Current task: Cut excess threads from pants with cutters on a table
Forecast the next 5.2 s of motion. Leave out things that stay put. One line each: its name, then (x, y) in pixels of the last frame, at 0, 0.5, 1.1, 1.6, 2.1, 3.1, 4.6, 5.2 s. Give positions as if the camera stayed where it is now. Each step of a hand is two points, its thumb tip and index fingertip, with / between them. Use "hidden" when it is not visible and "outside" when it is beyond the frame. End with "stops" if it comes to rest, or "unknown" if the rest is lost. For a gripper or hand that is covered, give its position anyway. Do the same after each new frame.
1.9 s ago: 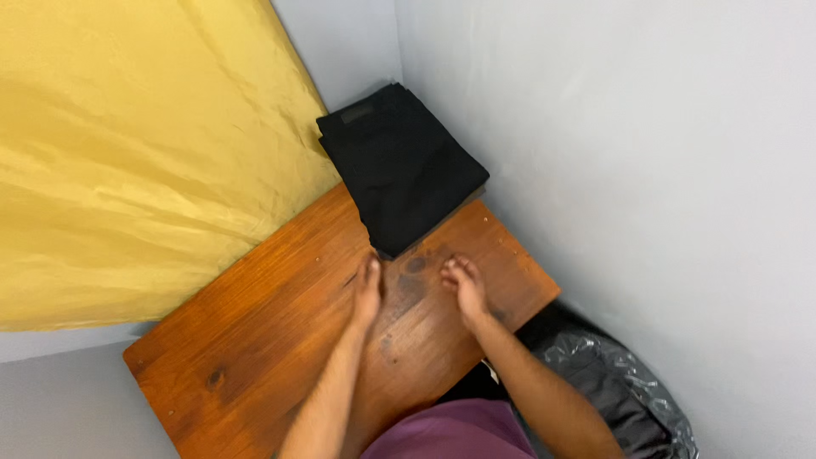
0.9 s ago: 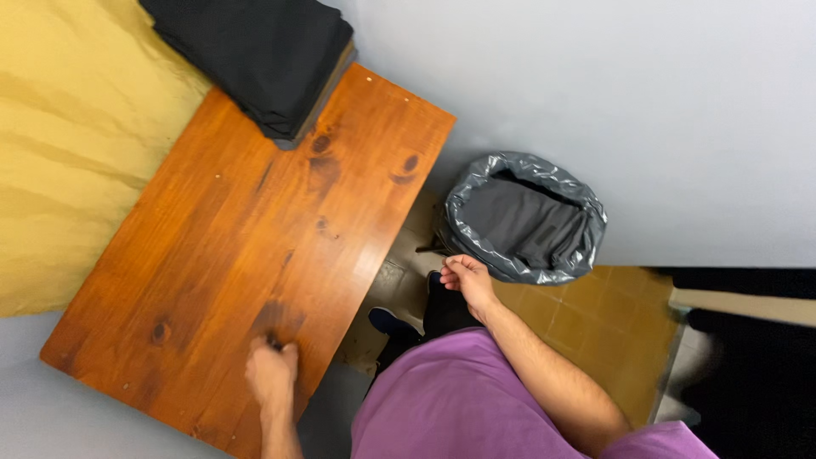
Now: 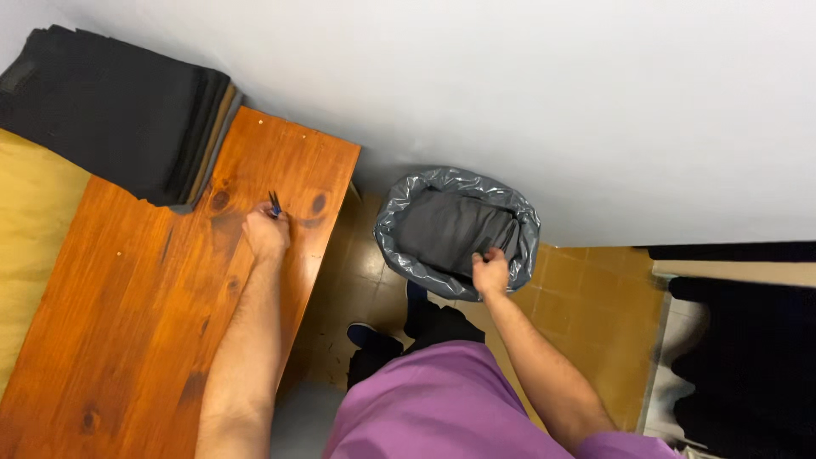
dark gray pants: (456, 229) (450, 227) (460, 216) (197, 369) outside outside (97, 454) (161, 391)
left hand: (281, 215)/(274, 206) (277, 210)/(256, 198) (438, 262)/(420, 218) (157, 423)/(166, 379) outside outside outside (90, 423)/(68, 430)
right hand: (474, 252)/(487, 250) (453, 244)/(455, 257) (424, 242)/(426, 258) (383, 308)/(414, 268) (270, 439)/(253, 401) outside (151, 242)/(175, 260) (258, 209)/(263, 191)

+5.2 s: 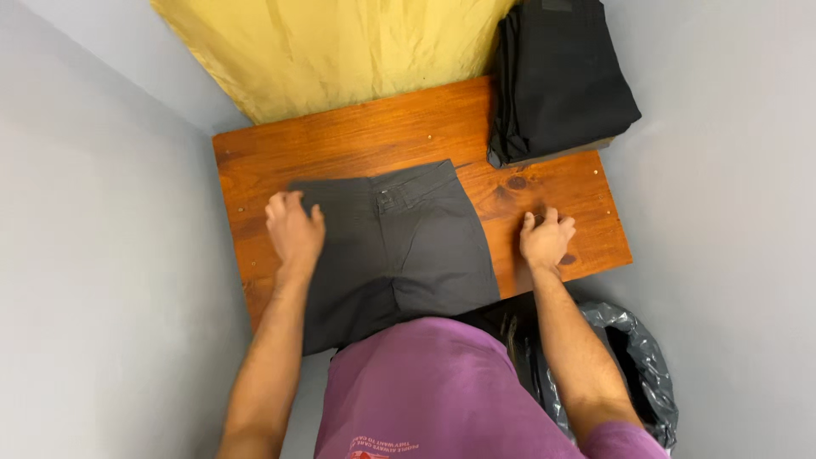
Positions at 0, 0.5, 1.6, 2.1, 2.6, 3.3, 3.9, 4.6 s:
dark gray pants: (393, 255) (391, 258) (424, 251) (428, 244) (423, 246) (410, 248) (422, 250) (426, 256)
thread snips with string loop: hidden (545, 236) (510, 257) (463, 289) (453, 289) hidden hidden (454, 308)
left hand: (316, 209)/(304, 197) (388, 203)/(387, 193) (396, 244)/(387, 233) (418, 262)/(408, 253) (409, 283)/(409, 263) (393, 280)/(393, 271) (418, 273)/(425, 270) (428, 294)/(434, 292)
right hand: (527, 215)/(543, 210) (542, 230)/(550, 231) (499, 258)/(509, 255) (425, 278)/(437, 263) (419, 279)/(426, 268) (465, 272)/(441, 257) (461, 291)/(452, 279) (450, 318)/(460, 296)

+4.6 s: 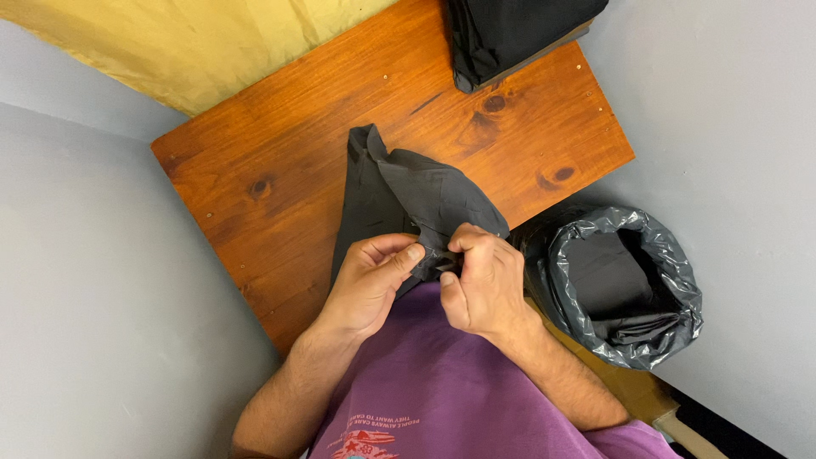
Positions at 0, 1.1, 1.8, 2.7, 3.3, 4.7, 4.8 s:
dark gray pants: (408, 210) (409, 203) (407, 203) (398, 202) (384, 224) (393, 210) (391, 211)
thread snips with string loop: (447, 261) (454, 255) (439, 253) (464, 234) (478, 211) (466, 230) (472, 226)
left hand: (420, 250)/(426, 246) (424, 243)/(436, 249) (428, 236)/(436, 241) (433, 254)/(431, 247) (456, 268)/(458, 269) (429, 239)/(429, 251) (429, 236)/(428, 253)
right hand: (447, 272)/(452, 246) (452, 259)/(453, 251) (444, 247)/(463, 259) (436, 253)/(428, 230) (452, 219)/(458, 221) (425, 242)/(422, 229) (429, 233)/(428, 226)

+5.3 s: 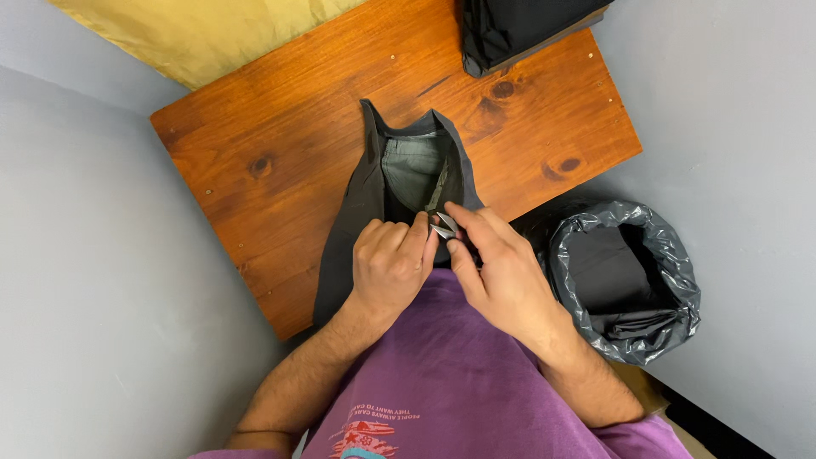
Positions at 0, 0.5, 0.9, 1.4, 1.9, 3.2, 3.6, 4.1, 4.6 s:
dark gray pants: (395, 198) (396, 198) (396, 198) (396, 199) (398, 199) (426, 212) (422, 212) (400, 226) (409, 219)
thread snips with string loop: (451, 229) (453, 230) (453, 230) (459, 234) (461, 236) (459, 245) (478, 241) (464, 234) (468, 229)
left hand: (430, 219)/(427, 214) (433, 225)/(429, 215) (434, 225)/(431, 214) (431, 223)/(432, 213) (429, 221)/(432, 218) (441, 260)/(442, 256) (444, 255)/(441, 256) (346, 173)/(354, 200) (414, 226)/(430, 228)
right hand: (455, 241)/(446, 206) (456, 233)/(453, 221) (456, 232)/(452, 223) (458, 236)/(457, 226) (464, 237)/(465, 232) (451, 242)/(450, 243) (453, 249)/(456, 214) (430, 245)/(442, 247) (435, 244)/(446, 244)

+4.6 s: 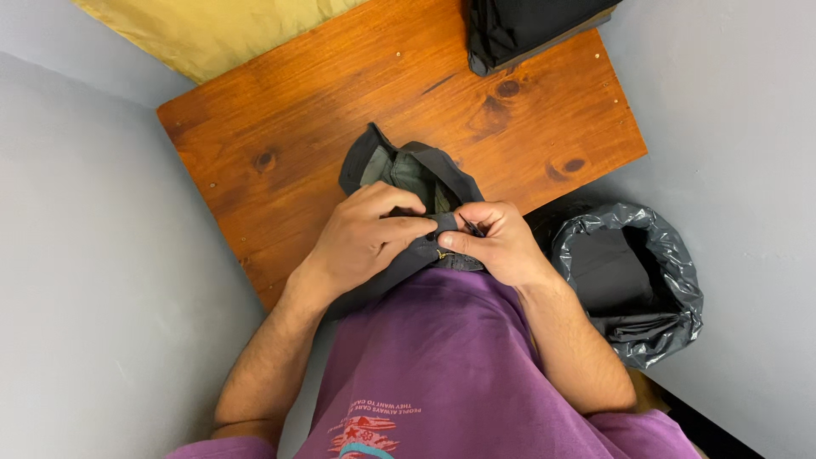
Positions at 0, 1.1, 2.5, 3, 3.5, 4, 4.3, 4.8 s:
thread snips with string loop: (473, 228) (477, 223) (431, 244) (452, 247) (440, 239) stops
left hand: (420, 224)/(436, 226) (424, 237)/(422, 243) (412, 225)/(411, 236) (413, 228)/(410, 236) (416, 224)/(413, 234) (409, 215)/(407, 222) (409, 223)/(408, 224) (415, 228)/(416, 224)
right hand: (440, 242)/(450, 242) (442, 218)/(449, 209) (427, 236)/(432, 233) (429, 238)/(430, 235) (428, 238)/(440, 236) (447, 244)/(448, 227) (440, 252)/(442, 240) (442, 246)/(446, 238)

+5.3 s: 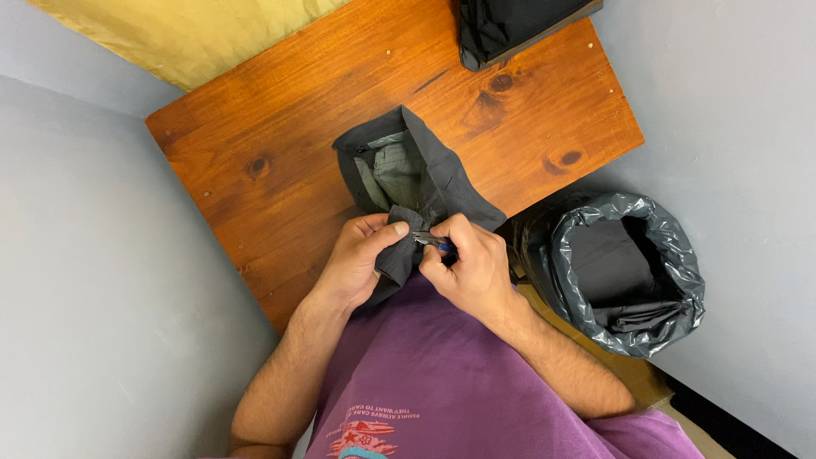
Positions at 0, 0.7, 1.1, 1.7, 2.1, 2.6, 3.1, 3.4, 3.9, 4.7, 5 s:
dark gray pants: (411, 201) (410, 202) (412, 206) (415, 205) (417, 206) (416, 207) (414, 201) (412, 199) (412, 199) (411, 226) (415, 255)
thread snips with string loop: (433, 241) (436, 241) (466, 238) (651, 209) (464, 253) (454, 246) (443, 240) (434, 235) (434, 239) (477, 229) (504, 235)
left hand: (413, 229)/(414, 226) (413, 232)/(414, 228) (416, 238)/(413, 239) (415, 232)/(411, 241) (420, 237)/(416, 240) (412, 230)/(413, 213) (412, 223)/(416, 218) (403, 214)/(406, 209) (409, 220)/(411, 212) (403, 204)/(393, 202) (449, 233)/(462, 230)
right hand: (432, 244)/(435, 237) (434, 244)/(436, 237) (430, 231)/(425, 223) (591, 204)/(599, 203) (441, 245)/(437, 242) (456, 245)/(448, 251) (429, 250)/(441, 232) (435, 243)/(440, 227) (432, 239)/(434, 231) (441, 235)/(456, 245) (460, 244)/(471, 254)

